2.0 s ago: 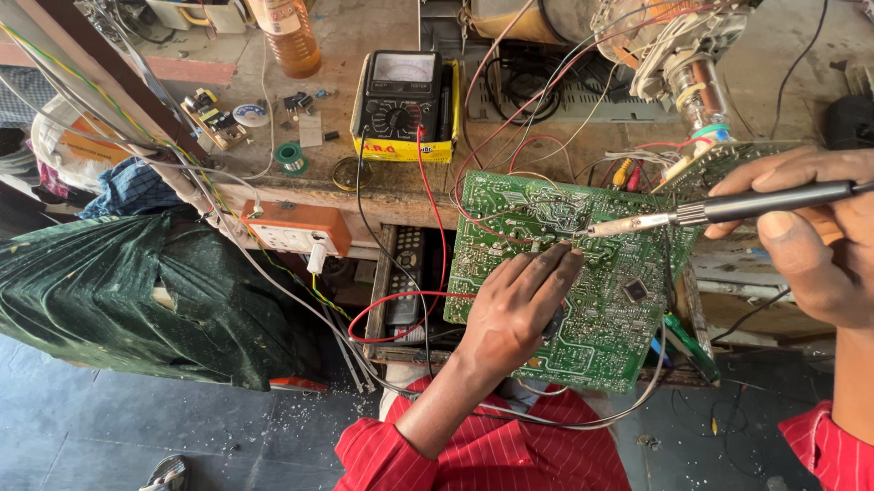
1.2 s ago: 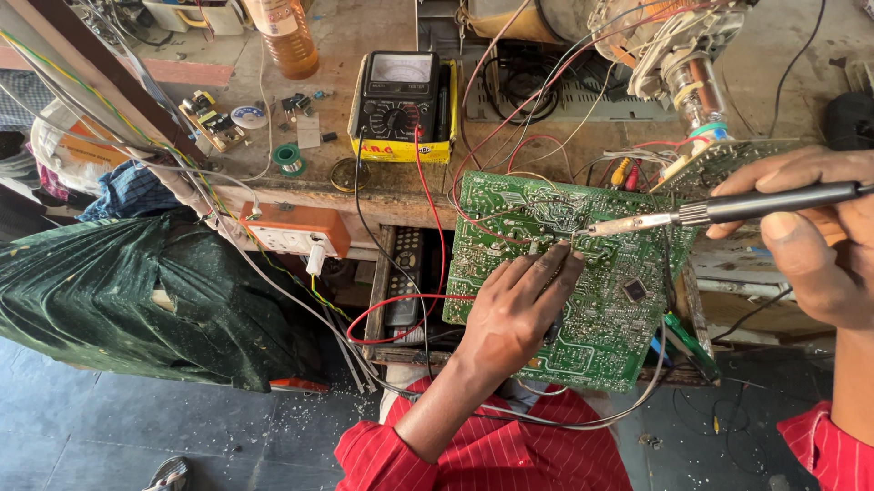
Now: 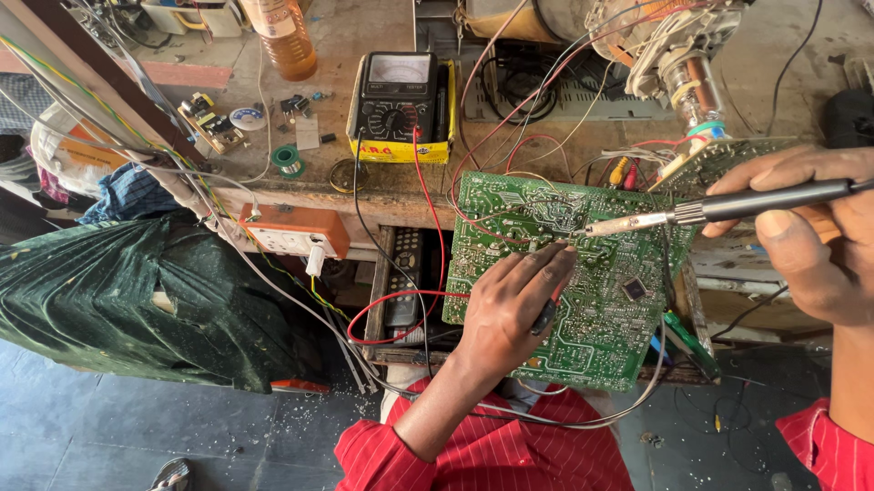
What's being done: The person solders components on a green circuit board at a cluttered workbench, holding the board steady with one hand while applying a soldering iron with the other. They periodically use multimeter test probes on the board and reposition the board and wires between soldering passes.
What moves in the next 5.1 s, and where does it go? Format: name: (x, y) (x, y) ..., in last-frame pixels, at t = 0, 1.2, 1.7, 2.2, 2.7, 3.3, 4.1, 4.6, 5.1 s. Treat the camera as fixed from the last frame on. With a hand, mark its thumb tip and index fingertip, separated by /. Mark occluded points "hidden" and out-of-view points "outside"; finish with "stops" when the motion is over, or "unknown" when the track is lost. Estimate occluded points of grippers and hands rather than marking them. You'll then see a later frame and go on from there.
black-handled soldering iron: (720, 207) (744, 252) (729, 254) (703, 257) (692, 247) stops
red multimeter test probe: (552, 300) (509, 288) (509, 287) (527, 310) (517, 307) (528, 304) stops
left hand: (554, 296)/(572, 247) (543, 282)/(542, 261) (541, 283)/(541, 259) (529, 311)/(542, 266) (521, 317)/(531, 267) (523, 295)/(545, 257) (527, 296)/(547, 257) stops
right hand: (770, 214)/(774, 178) (812, 276)/(796, 269) (788, 278)/(771, 266) (763, 288)/(768, 274) (746, 270)/(752, 259) (733, 266)/(738, 257) (737, 265)/(742, 255) stops

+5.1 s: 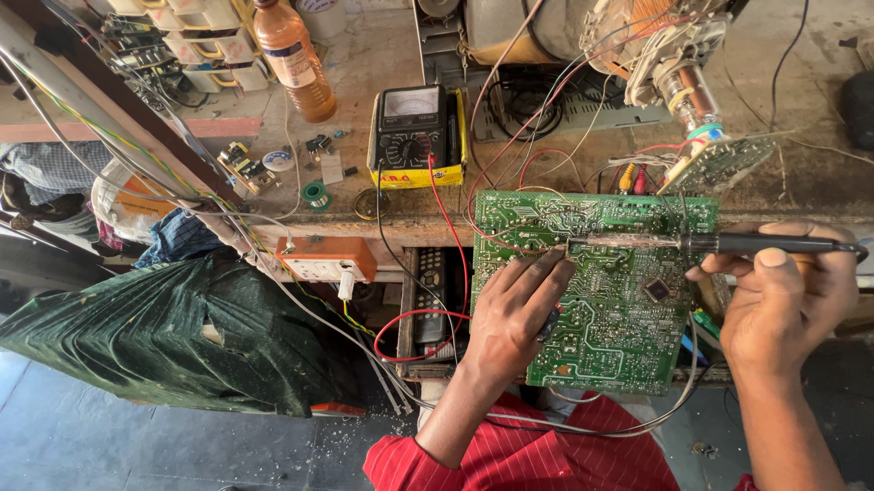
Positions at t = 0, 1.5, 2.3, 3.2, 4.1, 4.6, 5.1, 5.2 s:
red multimeter test probe: (554, 308) (554, 305) (553, 303) (539, 289) (535, 283) (528, 272) (509, 261) (501, 257)
left hand: (553, 299)/(568, 260) (556, 300)/(570, 261) (552, 300)/(569, 261) (539, 290)/(556, 254) (546, 279)/(554, 250) (549, 267)/(548, 245) (544, 259)/(539, 242) (538, 256)/(533, 243)

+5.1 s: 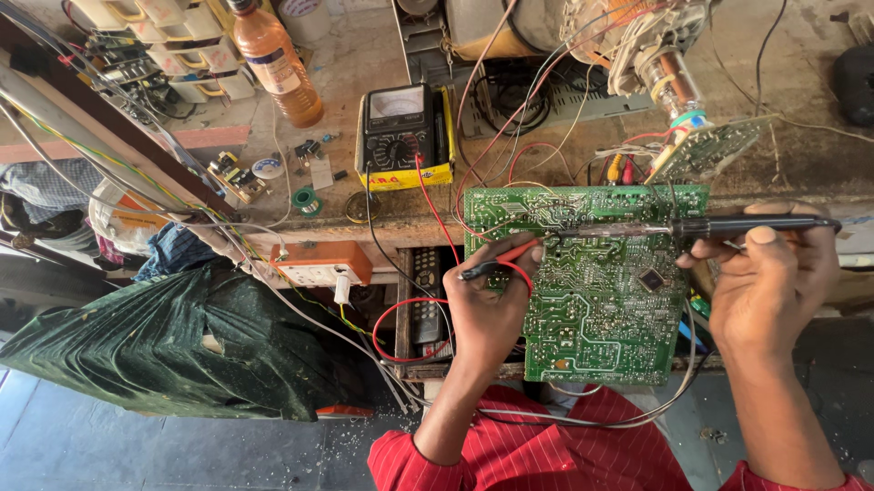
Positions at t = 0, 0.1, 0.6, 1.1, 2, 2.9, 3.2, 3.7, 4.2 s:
black-handled soldering iron: (691, 226) (690, 226) (680, 221) (672, 217) (673, 217) (678, 217) (693, 221) (727, 231) (723, 238)
red multimeter test probe: (503, 258) (494, 254) (472, 235) (475, 234) (478, 236) (477, 244) (504, 289) (548, 344) (573, 328)
left hand: (537, 253)/(532, 237) (531, 251)/(526, 238) (505, 230)/(515, 226) (514, 232)/(521, 229) (517, 233)/(526, 231) (515, 240)/(516, 231) (540, 269)/(528, 255) (563, 321)/(560, 289) (579, 308)/(584, 272)
right hand: (756, 238)/(756, 234) (757, 237)/(757, 234) (746, 226)/(733, 225) (737, 222)/(730, 220) (739, 223)/(729, 221) (748, 223)/(736, 221) (765, 229)/(750, 226) (797, 245)/(778, 238) (790, 258)/(784, 247)

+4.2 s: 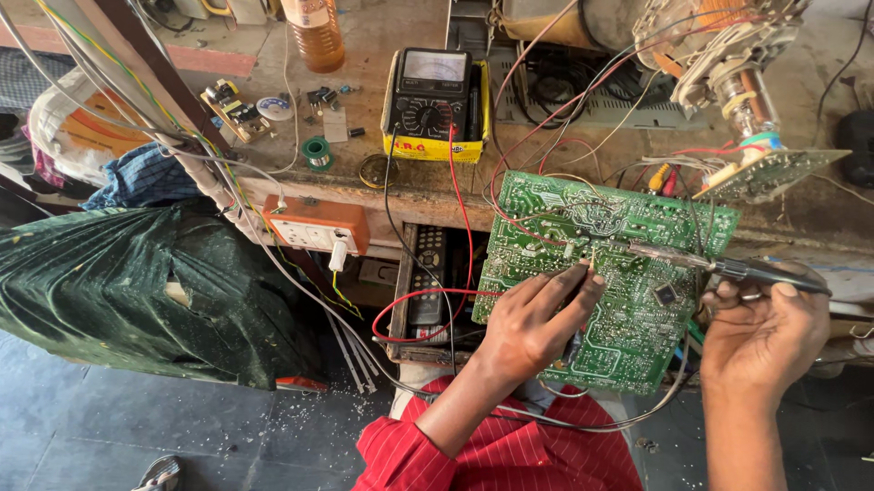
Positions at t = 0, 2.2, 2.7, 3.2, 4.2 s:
black-handled soldering iron: (718, 266) hidden (719, 274) (708, 268) (700, 267)
red multimeter test probe: (576, 331) (352, 176) (354, 223) (556, 317) (553, 316)
left hand: (583, 312)/(599, 277) (377, 182)/(377, 166) (377, 213)/(372, 199) (562, 300)/(583, 266) (561, 295)/(584, 266)

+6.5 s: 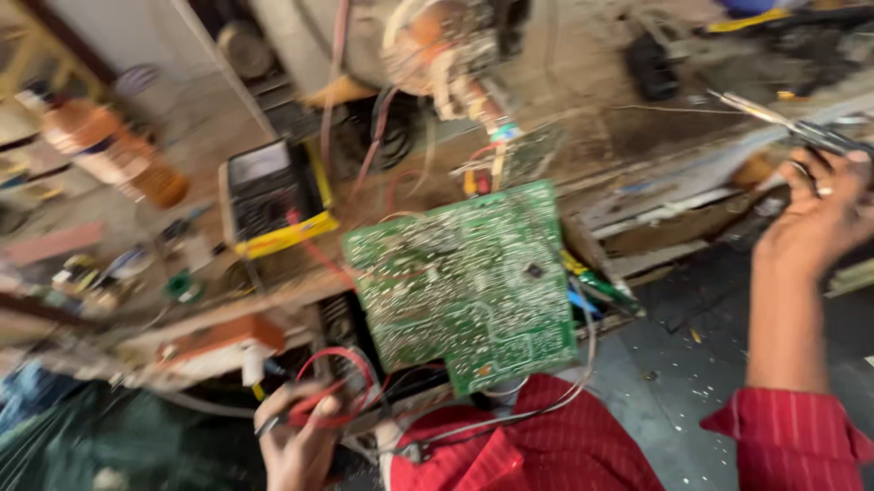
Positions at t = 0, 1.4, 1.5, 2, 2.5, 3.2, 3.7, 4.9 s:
red multimeter test probe: (300, 408) (360, 396) (358, 396) (349, 405) (345, 410) (349, 458) (390, 430) (356, 372)
left hand: (336, 390)/(329, 380) (352, 407)/(358, 390) (350, 406)/(353, 389) (345, 407)/(356, 393) (339, 414)/(353, 396) (342, 477)/(354, 442) (386, 444)/(395, 411) (374, 351)/(361, 347)

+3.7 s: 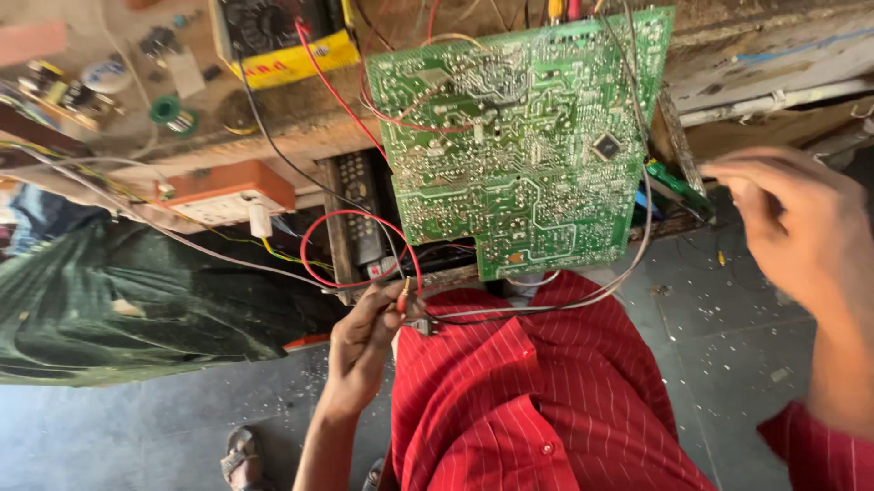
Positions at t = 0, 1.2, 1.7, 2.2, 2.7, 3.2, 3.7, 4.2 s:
red multimeter test probe: (402, 303) (371, 241) (387, 234) (395, 253) hidden hidden hidden hidden
gray-black multimeter test probe: hidden (533, 237) (464, 258) (470, 256) (461, 274) stops
left hand: (397, 315)/(409, 286) (392, 221)/(378, 215) (398, 224)/(382, 221) (398, 234)/(390, 210) (390, 248)/(392, 213) stops
right hand: (731, 193)/(711, 174) (535, 251)/(516, 224) (435, 244)/(428, 212) (438, 252)/(433, 224) (431, 273)/(423, 244) stops

